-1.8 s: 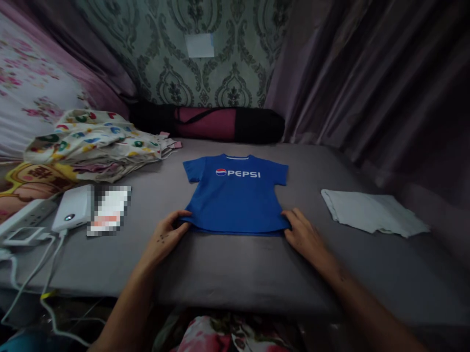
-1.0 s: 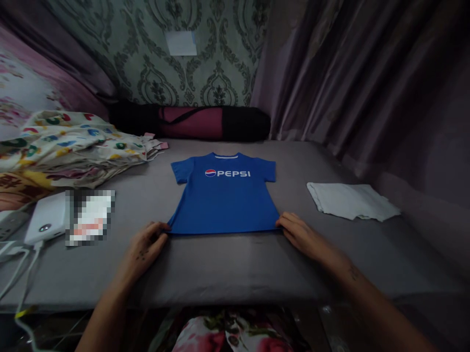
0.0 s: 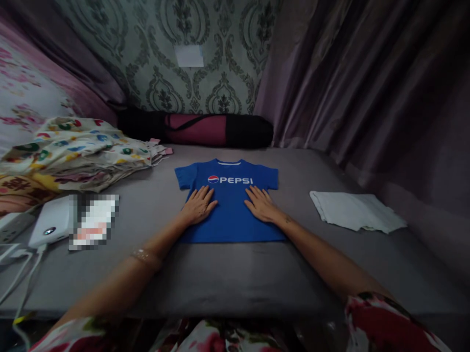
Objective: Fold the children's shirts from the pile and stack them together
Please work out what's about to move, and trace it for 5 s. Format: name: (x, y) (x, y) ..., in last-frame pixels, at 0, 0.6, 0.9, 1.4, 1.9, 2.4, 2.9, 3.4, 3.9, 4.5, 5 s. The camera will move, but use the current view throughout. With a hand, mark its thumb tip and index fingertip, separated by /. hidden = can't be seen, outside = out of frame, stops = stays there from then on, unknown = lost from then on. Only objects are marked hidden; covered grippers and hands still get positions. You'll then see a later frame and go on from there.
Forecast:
left hand: (216, 203)/(213, 191) (205, 241)/(209, 224) (220, 201)/(220, 195) (219, 175)/(213, 172) (216, 172)/(210, 167) (216, 172)/(211, 171) (218, 173)/(215, 178) (212, 181)/(210, 179) (253, 172)/(254, 173) (277, 179)/(278, 177) (263, 162)/(262, 163)
right hand: (245, 202)/(246, 191) (271, 249)/(259, 235) (244, 205)/(244, 197) (237, 174)/(244, 169) (237, 168)/(242, 163) (241, 212)/(240, 198) (248, 230)/(242, 213) (272, 218)/(266, 220) (275, 216)/(279, 222) (272, 224)/(274, 219) (272, 228)/(267, 211)

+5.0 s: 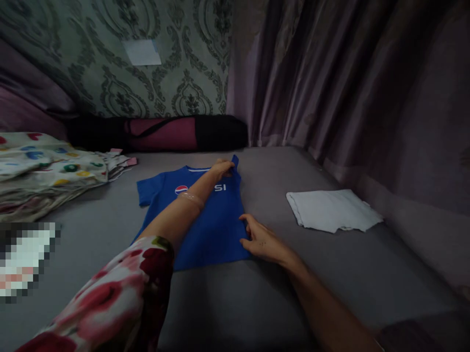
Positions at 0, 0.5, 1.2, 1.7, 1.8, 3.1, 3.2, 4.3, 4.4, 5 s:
blue Pepsi children's T-shirt: (198, 217) (193, 214) (184, 214) (184, 214) (184, 214) (176, 216) (176, 215) (178, 218) stops
left hand: (236, 164)/(234, 166) (218, 169)/(213, 171) (222, 211)/(225, 206) (228, 243)/(230, 226) (228, 244)/(231, 226) (204, 230)/(213, 216) (206, 229)/(215, 217) (220, 237)/(225, 226) stops
right hand: (242, 241)/(238, 221) (226, 256)/(210, 238) (235, 206)/(227, 203) (219, 183)/(223, 175) (218, 178)/(223, 171) (212, 279)/(213, 244) (213, 276)/(209, 257) (212, 175)/(212, 173) (214, 172)/(214, 173) (214, 175)/(215, 180)

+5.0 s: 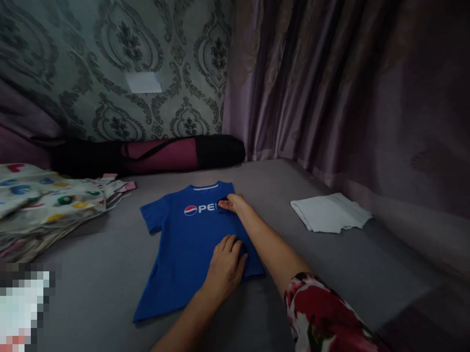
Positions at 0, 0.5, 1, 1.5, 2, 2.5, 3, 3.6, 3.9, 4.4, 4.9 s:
blue Pepsi children's T-shirt: (198, 242) (202, 240) (200, 237) (200, 237) (200, 237) (200, 237) (203, 241) (202, 235) (203, 237) (204, 236) (213, 234)
left hand: (243, 254)/(242, 244) (243, 255)/(243, 244) (242, 259)/(242, 245) (237, 260)/(238, 249) (220, 247)/(225, 241) (155, 268)/(158, 262) (151, 273)/(155, 275) (153, 275)/(154, 282) (149, 274)/(150, 284) (161, 277)/(160, 280) (187, 285)/(193, 281)
right hand: (221, 192)/(222, 197) (226, 185)/(226, 181) (218, 191)/(224, 185) (215, 199)/(221, 190) (228, 236)/(230, 218) (235, 296)/(229, 278) (155, 218)/(153, 225) (144, 214)/(142, 216) (165, 189)/(165, 194) (189, 193)/(190, 195) (201, 197)/(204, 185)

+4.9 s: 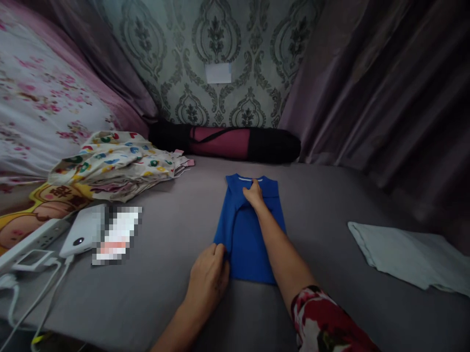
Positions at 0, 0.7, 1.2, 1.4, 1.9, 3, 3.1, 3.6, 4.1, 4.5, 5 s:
left hand: (223, 260)/(227, 259) (222, 266)/(230, 258) (220, 266)/(227, 262) (219, 265)/(227, 261) (220, 268)/(229, 265) (228, 261)/(235, 243) (225, 262)/(236, 244) (204, 255)/(215, 244) (198, 253)/(206, 238) (198, 252)/(204, 239) (204, 252)/(210, 239)
right hand: (245, 187)/(250, 177) (233, 176)/(230, 177) (240, 182)/(238, 180) (234, 178)/(236, 179) (230, 174)/(230, 176) (226, 190)/(228, 182) (227, 187)/(229, 180) (223, 191)/(225, 182) (209, 225)/(218, 209) (201, 259)/(208, 236) (223, 250)/(215, 255)

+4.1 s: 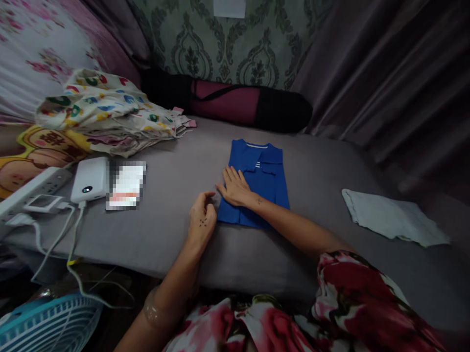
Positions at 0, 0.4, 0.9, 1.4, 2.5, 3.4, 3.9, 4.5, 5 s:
blue Pepsi children's T-shirt: (254, 183) (254, 183) (254, 183) (257, 192) (259, 188) stops
left hand: (209, 205)/(216, 194) (209, 205)/(213, 194) (214, 204)/(220, 195) (228, 209)/(231, 200) (229, 208)/(233, 201) (228, 209)/(233, 202) (229, 209)/(232, 203) (236, 197)/(237, 185) (247, 197)/(241, 182)
right hand: (217, 184)/(224, 170) (213, 210)/(216, 193) (236, 200)/(227, 206) (257, 151)/(260, 152) (237, 157)/(233, 157) (231, 148)/(236, 142) (227, 158)/(231, 150) (279, 187)/(281, 176) (270, 196)/(275, 183)

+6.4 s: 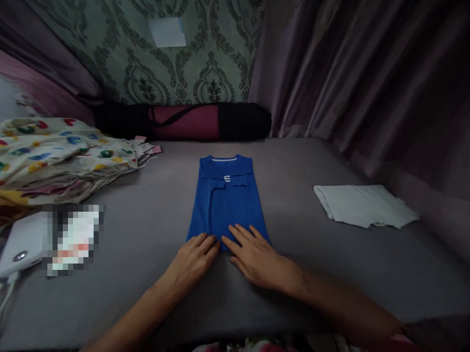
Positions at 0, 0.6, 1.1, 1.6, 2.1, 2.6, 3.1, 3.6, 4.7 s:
blue Pepsi children's T-shirt: (228, 200) (228, 200) (227, 196) (227, 191) stops
left hand: (215, 252)/(222, 249) (192, 249)/(210, 229) (187, 228)/(199, 222) (200, 205)/(196, 214) (203, 210)/(206, 201) (222, 231)/(226, 212) (218, 221)/(225, 206) (219, 221)/(224, 205) (205, 211)/(204, 197)
right hand: (231, 259)/(221, 238) (268, 238)/(247, 215) (269, 225)/(260, 229) (258, 207)/(261, 214) (253, 207)/(247, 200) (234, 233)/(224, 216) (235, 228)/(225, 213) (233, 229)/(223, 215) (245, 216)/(244, 197)

